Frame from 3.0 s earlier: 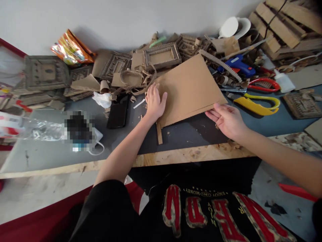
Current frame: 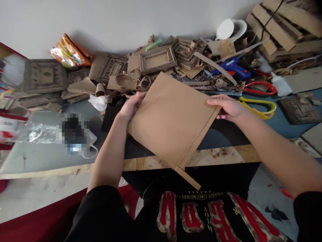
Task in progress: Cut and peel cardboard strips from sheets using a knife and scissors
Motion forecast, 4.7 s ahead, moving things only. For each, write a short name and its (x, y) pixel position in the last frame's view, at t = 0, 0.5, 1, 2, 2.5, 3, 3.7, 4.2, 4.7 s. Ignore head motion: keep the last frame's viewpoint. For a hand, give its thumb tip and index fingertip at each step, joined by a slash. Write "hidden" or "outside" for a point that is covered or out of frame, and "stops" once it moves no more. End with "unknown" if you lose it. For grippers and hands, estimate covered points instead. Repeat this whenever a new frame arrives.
large cardboard sheet: (173, 119) (193, 56) (195, 60) (173, 87) (169, 66) (176, 67) (175, 67) (177, 68) (177, 69)
red and yellow scissors: (243, 95) (243, 95) (243, 95) hidden hidden (224, 129) (220, 126) stops
left hand: (140, 87)/(152, 93) (120, 80)/(152, 87) (165, 97)/(163, 100) (159, 93)/(158, 98) (155, 90)/(156, 95) (159, 92)/(160, 97) stops
right hand: (206, 102)/(207, 104) (197, 119)/(198, 117) (189, 123)/(188, 121) unknown

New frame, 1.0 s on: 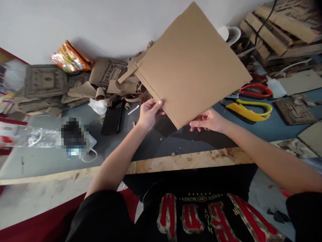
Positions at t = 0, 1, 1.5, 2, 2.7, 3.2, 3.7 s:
large cardboard sheet: (191, 66) (171, 91) (167, 71) (173, 72) (173, 72) (174, 73) (174, 74)
red and yellow scissors: (241, 97) hidden hidden (221, 131) (217, 128) stops
left hand: (163, 100)/(161, 104) (157, 97)/(156, 101) (153, 94)/(154, 99) (158, 96)/(159, 100) stops

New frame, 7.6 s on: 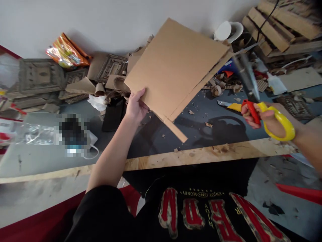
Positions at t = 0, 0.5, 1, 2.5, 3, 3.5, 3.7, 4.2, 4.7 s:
large cardboard sheet: (175, 70) (164, 55) (155, 66) (138, 75) (139, 75) (135, 66) (135, 66) (137, 71) (141, 75)
red and yellow scissors: (225, 107) (221, 91) (215, 88) (190, 105) (189, 106) (190, 104) stops
left hand: (144, 88)/(144, 85) (148, 91)/(149, 88) (155, 91)/(165, 89) (149, 96)/(150, 92) (153, 97)/(153, 93) (155, 97)/(154, 96) (154, 97)/(154, 94) (155, 98)/(155, 91) (157, 99)/(157, 97)

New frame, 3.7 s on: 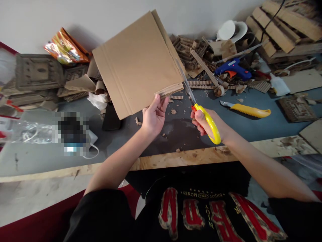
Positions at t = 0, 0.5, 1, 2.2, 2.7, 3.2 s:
large cardboard sheet: (137, 64) (140, 69) (143, 73) (169, 97) (173, 123) (173, 124)
red and yellow scissors: (194, 104) (193, 103) (194, 104) (246, 110) (243, 115) (241, 119)
left hand: (157, 96)/(157, 93) (157, 97)/(157, 90) (159, 98)/(160, 96) (108, 81)/(128, 76) (150, 102)/(151, 100) (152, 102)/(155, 102)
right hand: (194, 110)/(192, 120) (190, 109)/(198, 123) (189, 109)/(198, 124) (251, 108)/(249, 125) unknown

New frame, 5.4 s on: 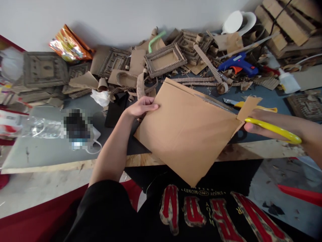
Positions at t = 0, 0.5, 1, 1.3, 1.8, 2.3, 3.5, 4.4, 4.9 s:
large cardboard sheet: (185, 130) (181, 130) (180, 130) (178, 127) (182, 131) (173, 130) hidden outside (172, 10)
red and yellow scissors: (246, 120) (240, 117) (239, 117) (235, 116) (242, 118) (240, 90) (227, 92) stops
narrow cardboard strip: hidden hidden hidden hidden hidden (182, 87) (202, 91) (196, 100) (197, 98)
left hand: (159, 108)/(160, 110) (158, 106)/(158, 107) (156, 105)/(157, 106) (155, 103)/(156, 104) (156, 107)/(156, 108) (155, 105)/(155, 108) unknown
right hand: (243, 126)/(243, 133) (231, 122)/(252, 132) (226, 120)/(252, 133) (228, 122)/(239, 129) (251, 125)/(244, 130) (227, 99)/(242, 99) (202, 100)/(203, 105) (194, 106)/(196, 111) (195, 100)/(195, 107)

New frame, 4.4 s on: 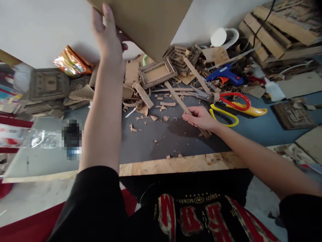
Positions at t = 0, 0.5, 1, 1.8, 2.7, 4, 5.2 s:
large cardboard sheet: (148, 19) (158, 32) (151, 36) (163, 62) stops
narrow cardboard strip: (186, 110) (187, 107) (186, 107) (189, 107) (176, 98) (157, 95) (160, 95)
left hand: (105, 12)/(109, 6) (148, 32)/(138, 37) (137, 39)/(114, 22) (172, 92)/(168, 86) (180, 114)/(182, 111) (179, 113)/(178, 109) (180, 115)/(178, 111)
right hand: (181, 116)/(185, 120) (182, 111)/(184, 117) (181, 111)/(185, 116) (187, 110)/(186, 114) (180, 118)/(184, 115) (183, 118)/(182, 118) (185, 119)/(182, 118)

